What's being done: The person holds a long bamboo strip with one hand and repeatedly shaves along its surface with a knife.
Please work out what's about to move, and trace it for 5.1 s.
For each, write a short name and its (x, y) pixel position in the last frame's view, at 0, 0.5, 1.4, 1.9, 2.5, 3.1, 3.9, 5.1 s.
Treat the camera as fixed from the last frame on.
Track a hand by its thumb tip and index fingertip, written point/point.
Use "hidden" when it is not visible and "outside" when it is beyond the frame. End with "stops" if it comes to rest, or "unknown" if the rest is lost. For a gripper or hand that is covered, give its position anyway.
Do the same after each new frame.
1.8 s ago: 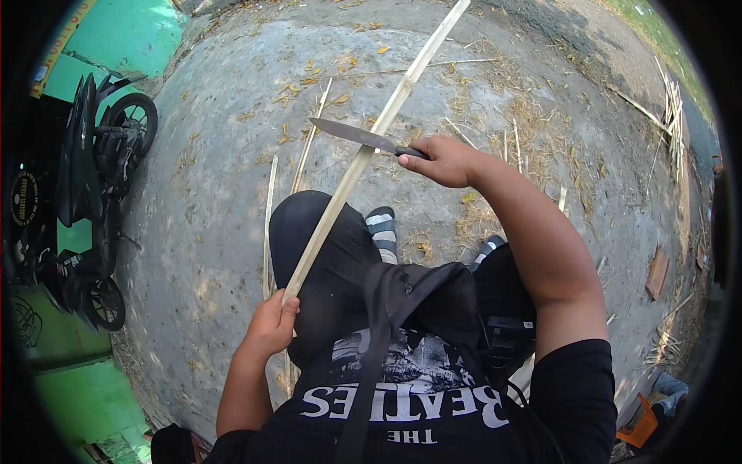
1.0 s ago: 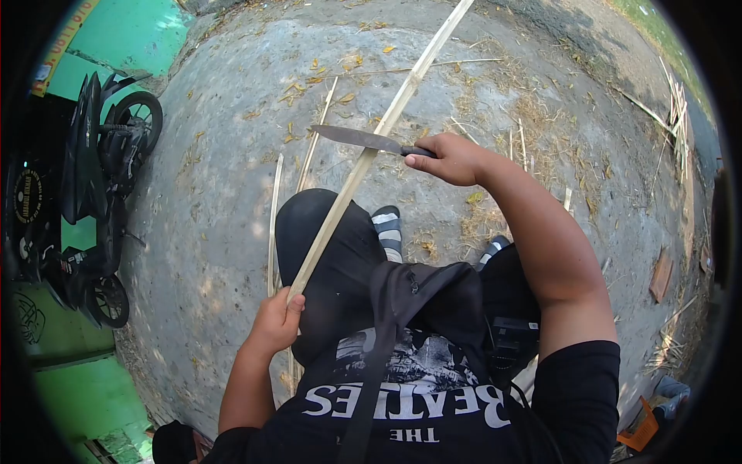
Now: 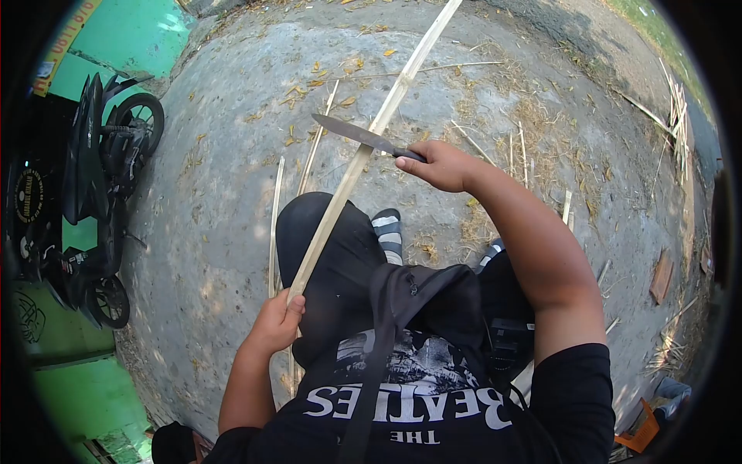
large black-handled knife: (371, 139) (357, 172) (374, 151) (389, 135) (362, 162) (384, 133) (397, 119) (392, 126)
right hand: (396, 166)/(411, 171) (393, 185)/(412, 180) (405, 171)/(426, 170) (416, 151)/(436, 158) (400, 171)/(418, 171) (411, 151)/(427, 156) (418, 138)/(436, 149) (417, 145)/(432, 154)

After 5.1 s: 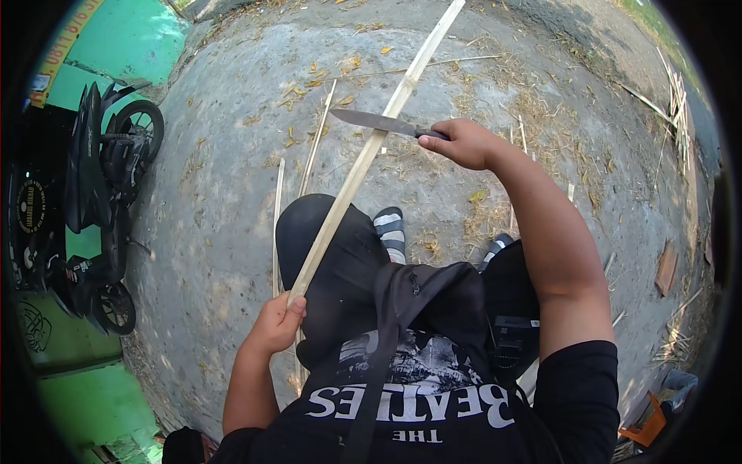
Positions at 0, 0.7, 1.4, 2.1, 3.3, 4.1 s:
long pale bamboo strip: (371, 150) (371, 151) (378, 141) (374, 137) (376, 110) (352, 141)
large black-handled knife: (390, 124) (362, 157) (391, 119) (394, 113) (387, 122) (354, 166)
left hand: (300, 299)/(300, 317) (302, 297)/(301, 315) (300, 294)/(300, 314) (299, 292)/(300, 310) (306, 302)/(291, 307) (307, 293)/(292, 302)
right hand: (415, 143)/(431, 151) (394, 171)/(409, 172) (417, 142)/(432, 150) (431, 141)/(434, 133) (432, 148)/(435, 142) (392, 179)/(410, 174)

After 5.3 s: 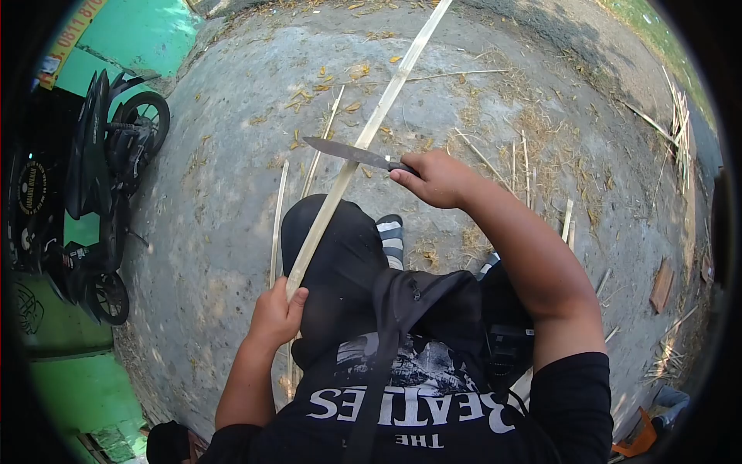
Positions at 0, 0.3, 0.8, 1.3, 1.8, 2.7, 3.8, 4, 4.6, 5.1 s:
long pale bamboo strip: (361, 147) (364, 154) (360, 149) (360, 146) (364, 142) (372, 160) (371, 158) (365, 160) (364, 160) (373, 157)
large black-handled knife: (362, 157) (396, 132) (370, 149) (352, 176) (353, 186) (387, 143) (388, 131) (361, 170) (377, 145) (399, 137)
left hand: (306, 289)/(291, 293) (304, 288)/(288, 293) (303, 288)/(288, 290) (303, 284)/(290, 290) (305, 280)/(290, 288) (306, 299)/(294, 309) (303, 297)/(293, 307) stops
right hand: (392, 176)/(411, 178) (418, 151)/(434, 158) (399, 169)/(418, 174) (389, 191)/(405, 187) (387, 196)/(404, 190) (412, 161)/(430, 168) (412, 160)/(425, 167) (393, 187)/(411, 187) (407, 165)/(421, 169) (424, 155)/(439, 164)

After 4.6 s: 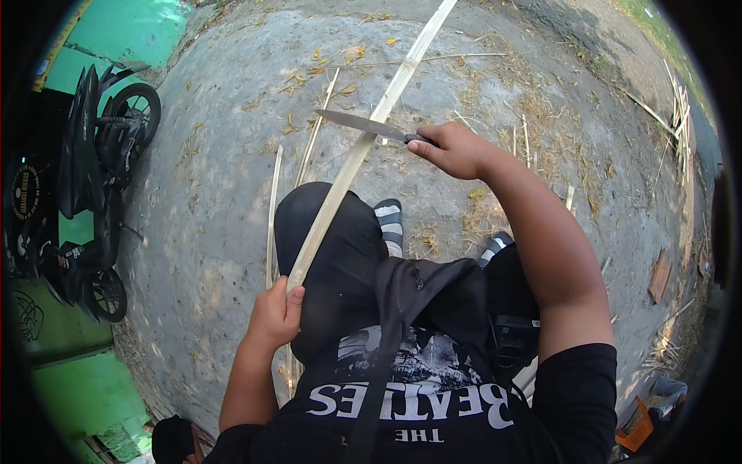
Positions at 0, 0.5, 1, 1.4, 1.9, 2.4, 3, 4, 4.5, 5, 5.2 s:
large black-handled knife: (377, 128) (400, 119) (380, 126) (384, 121) (363, 149) (358, 151) (374, 123) (362, 154) (392, 117) (393, 112) (355, 173)
left hand: (301, 288)/(289, 296) (300, 287)/(287, 296) (300, 286)/(290, 293) (298, 301)/(290, 307) (300, 299)/(291, 305) (305, 312)/(293, 314) (307, 309)/(294, 305) (305, 301)/(293, 296) (302, 297)/(290, 290) stops
right hand: (410, 148)/(424, 152) (427, 138)/(442, 147) (411, 146)/(427, 152) (412, 145)/(428, 152) (402, 161)/(420, 161) (396, 164)/(418, 165) (404, 147)/(423, 153) (404, 163)/(422, 160) (421, 136)/(435, 143) (418, 131)/(435, 141) (397, 183)/(414, 175)

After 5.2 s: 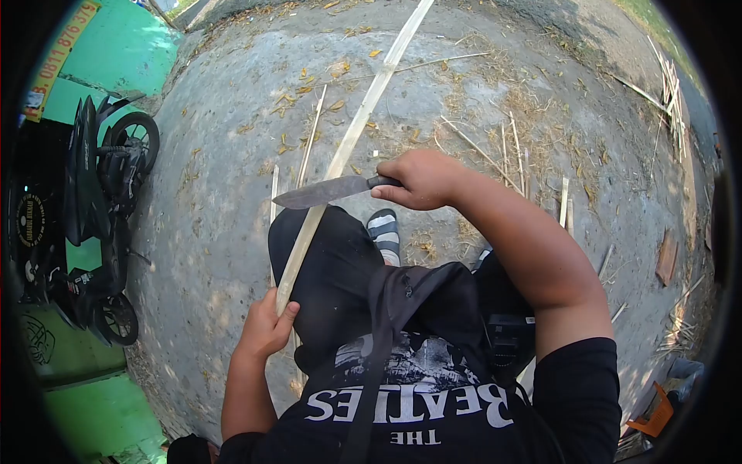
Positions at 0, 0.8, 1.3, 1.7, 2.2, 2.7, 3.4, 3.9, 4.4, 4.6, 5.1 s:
large black-handled knife: (337, 188) (345, 155) (347, 168) (367, 126) (343, 162) (353, 150) (343, 174) (353, 165) (357, 137) (366, 138) (349, 156)
left hand: (297, 303)/(287, 298) (303, 321)/(298, 321) (302, 322)/(293, 321) (294, 320)/(283, 321) (289, 311)/(289, 320) (297, 312)/(290, 318) (293, 307)/(280, 308) (294, 310)/(282, 310) (298, 312)/(285, 313) (296, 313)/(285, 319) (298, 310)/(288, 311)
right hand: (377, 193)/(395, 184) (378, 167)/(399, 164) (383, 175)/(403, 169) (399, 144)/(420, 145) (381, 172)/(401, 165) (388, 162)/(410, 159) (379, 183)/(402, 178) (387, 175)/(408, 171) (387, 161)/(407, 162) (396, 157)/(415, 159) (386, 167)/(408, 164)

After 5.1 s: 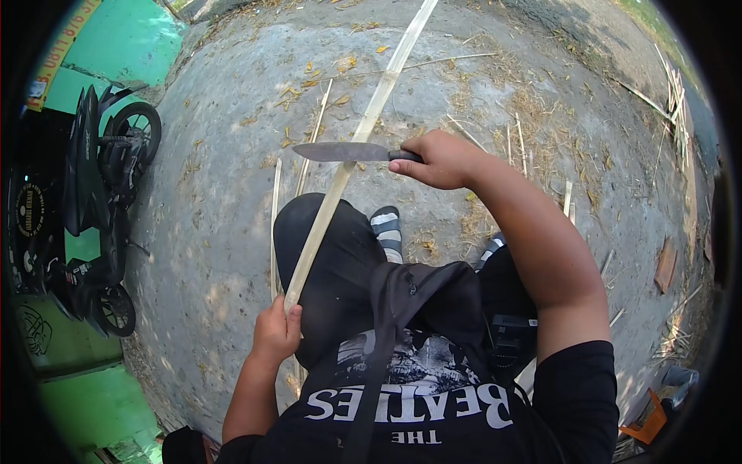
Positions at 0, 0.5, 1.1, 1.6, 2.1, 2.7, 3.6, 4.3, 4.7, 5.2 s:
long pale bamboo strip: (352, 154) (351, 153) (348, 152) (379, 156) (373, 153) (359, 151) (352, 152) (348, 157) (349, 153) (355, 148)
large black-handled knife: (357, 152) (359, 158) (381, 132) (363, 153) (368, 147) (391, 114) (388, 111) (371, 119) (368, 137) (378, 118)
left hand: (300, 306)/(289, 307) (299, 308)/(289, 303) (294, 306)/(287, 307) (301, 310)/(305, 317) (304, 307)/(304, 315) (304, 305)/(305, 315) (291, 306)/(300, 321) (280, 304)/(294, 324) (285, 305)/(296, 325) (289, 307)/(297, 325)
right hand: (395, 164)/(416, 162) (391, 169)/(410, 170) (409, 151)/(426, 156) (395, 172)/(413, 170) (398, 164)/(420, 168) (416, 137)/(434, 144) (411, 138)/(427, 146) (399, 143)/(416, 151) (400, 155)/(422, 159) (400, 141)/(416, 152)

